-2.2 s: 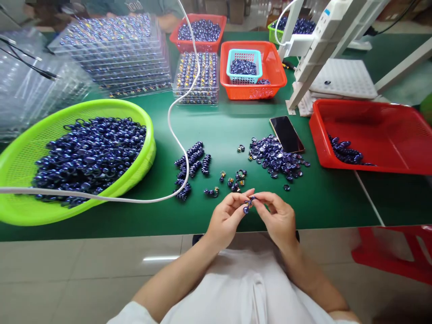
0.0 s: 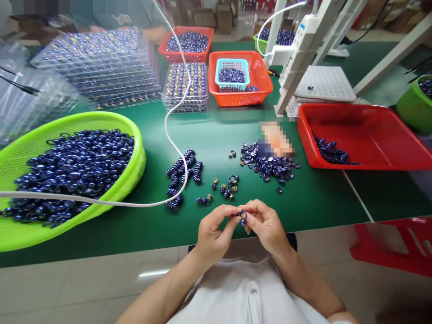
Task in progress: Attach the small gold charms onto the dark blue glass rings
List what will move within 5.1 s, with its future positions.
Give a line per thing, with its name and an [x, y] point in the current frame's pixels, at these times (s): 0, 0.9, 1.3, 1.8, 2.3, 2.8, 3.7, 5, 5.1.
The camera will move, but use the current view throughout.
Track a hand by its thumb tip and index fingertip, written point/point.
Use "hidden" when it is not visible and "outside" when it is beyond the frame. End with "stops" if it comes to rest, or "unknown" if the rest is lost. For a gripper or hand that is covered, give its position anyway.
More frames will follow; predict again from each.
dark blue ring with bead: [243, 219] [245, 231] [243, 231] [241, 227] [244, 217] [236, 220] [236, 222] hidden hidden
left hand: [240, 219]/[242, 214] [244, 228]/[244, 212] [244, 227]/[247, 216] [242, 224]/[246, 211] [240, 221]/[242, 221] [235, 217]/[232, 222] [244, 229]/[245, 217] [128, 188]/[112, 168] [160, 199]/[157, 183]
right hand: [244, 215]/[240, 212] [245, 227]/[236, 224] [245, 229]/[236, 225] [245, 224]/[238, 220] [246, 217]/[243, 214] [242, 222]/[235, 210] [238, 227]/[236, 228] [207, 173]/[213, 161] [207, 183]/[209, 172]

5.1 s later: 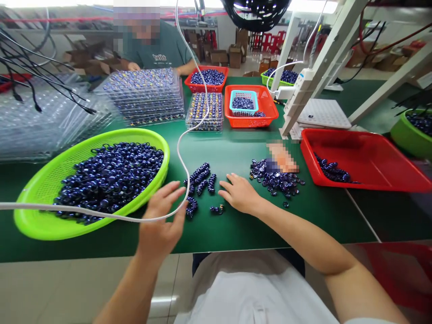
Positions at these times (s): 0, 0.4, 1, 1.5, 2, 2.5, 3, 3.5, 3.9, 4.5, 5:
small cluster of blue rings and gold charms: [237, 204] [246, 214] [253, 205] stops
dark blue ring with gold charm: hidden hidden hidden [260, 212] [259, 217] [254, 229] [251, 229] [254, 229] [254, 228] [250, 222] [253, 220]
left hand: [186, 202]/[187, 188] [231, 222]/[233, 204] [235, 219]/[242, 202] [251, 220]/[257, 214] [259, 223]/[260, 212] [256, 231]/[262, 234] [253, 233]/[261, 234] [226, 213]/[227, 210] [226, 211]/[228, 208] [248, 218]/[250, 214] [251, 222]/[249, 214]
right hand: [221, 193]/[222, 183] [254, 213]/[245, 202] [263, 210]/[253, 204] [266, 209]/[266, 210] [267, 218]/[267, 217] [258, 234]/[253, 226] [258, 232]/[251, 228] [261, 232]/[258, 232] [261, 231]/[258, 232] [257, 232]/[254, 232] [260, 223]/[259, 226]

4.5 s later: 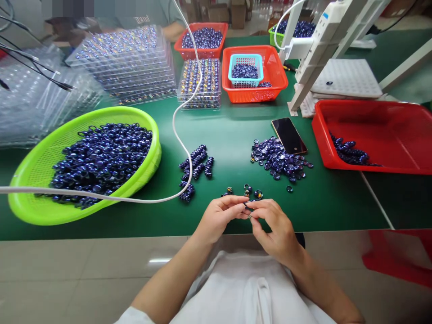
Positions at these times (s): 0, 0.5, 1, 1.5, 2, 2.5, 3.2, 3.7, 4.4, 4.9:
left hand: [246, 205]/[249, 200] [248, 209]/[247, 201] [250, 217]/[251, 205] [251, 216]/[253, 208] [247, 209]/[248, 204] [247, 209]/[246, 208] [252, 214]/[255, 207] [249, 209]/[250, 208] [249, 206]/[249, 203] [252, 211]/[253, 207]
right hand: [256, 219]/[252, 220] [259, 210]/[258, 214] [252, 211]/[254, 216] [252, 211]/[254, 214] [252, 207]/[253, 212] [256, 217]/[252, 215] [255, 209]/[258, 213] [257, 218]/[251, 214] [255, 218]/[249, 217] [260, 216]/[255, 212]

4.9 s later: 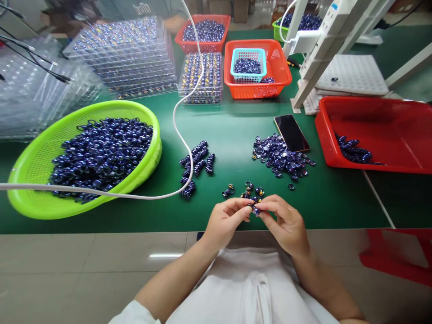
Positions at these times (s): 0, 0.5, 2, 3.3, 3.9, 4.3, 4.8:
dark blue ring with gold charm: [256, 210] [254, 214] [257, 213] [252, 206] [248, 202] [245, 199] [250, 203]
left hand: [254, 208]/[254, 204] [253, 212]/[257, 205] [254, 213]/[257, 211] [252, 203]/[251, 199] [247, 199]/[246, 194] [246, 196]/[244, 192] [249, 202]/[246, 197]
right hand: [262, 213]/[257, 209] [263, 215]/[256, 214] [259, 210]/[256, 212] [260, 210]/[259, 206] [258, 212]/[255, 200] [253, 210]/[249, 195] [259, 210]/[257, 196]

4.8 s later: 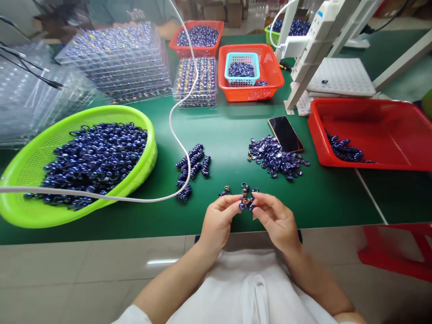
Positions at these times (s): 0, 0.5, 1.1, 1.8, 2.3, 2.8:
dark blue ring with gold charm: [246, 204] [246, 207] [249, 209] [251, 214] [252, 208] [250, 215]
left hand: [244, 203]/[241, 198] [245, 207]/[246, 203] [244, 210]/[250, 204] [246, 214]/[250, 210] [251, 216]/[251, 205] [249, 209]/[250, 210]
right hand: [254, 211]/[251, 197] [253, 210]/[250, 199] [253, 208]/[250, 201] [250, 211]/[247, 206] [258, 209]/[253, 204] [253, 213]/[249, 206]

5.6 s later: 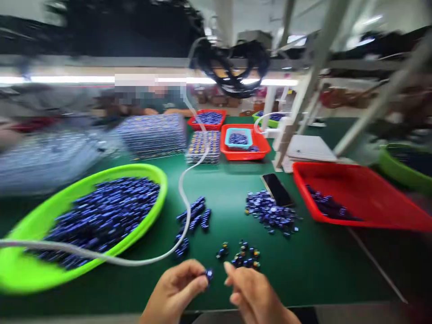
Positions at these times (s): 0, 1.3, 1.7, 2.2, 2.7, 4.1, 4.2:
dark blue ring with gold setting: hidden hidden [246, 257] [253, 252] [248, 263] hidden hidden
left hand: [209, 280]/[205, 287] [235, 266]/[237, 250] [235, 259]/[238, 248] [248, 265]/[250, 251] [247, 265]/[248, 260] [207, 232]/[214, 223] [205, 229]/[209, 228]
right hand: [236, 308]/[226, 270] [253, 260]/[247, 245] [250, 256]/[246, 256] [258, 255]/[257, 250] [255, 268]/[251, 262] [258, 270]/[258, 278] [256, 271]/[256, 279]

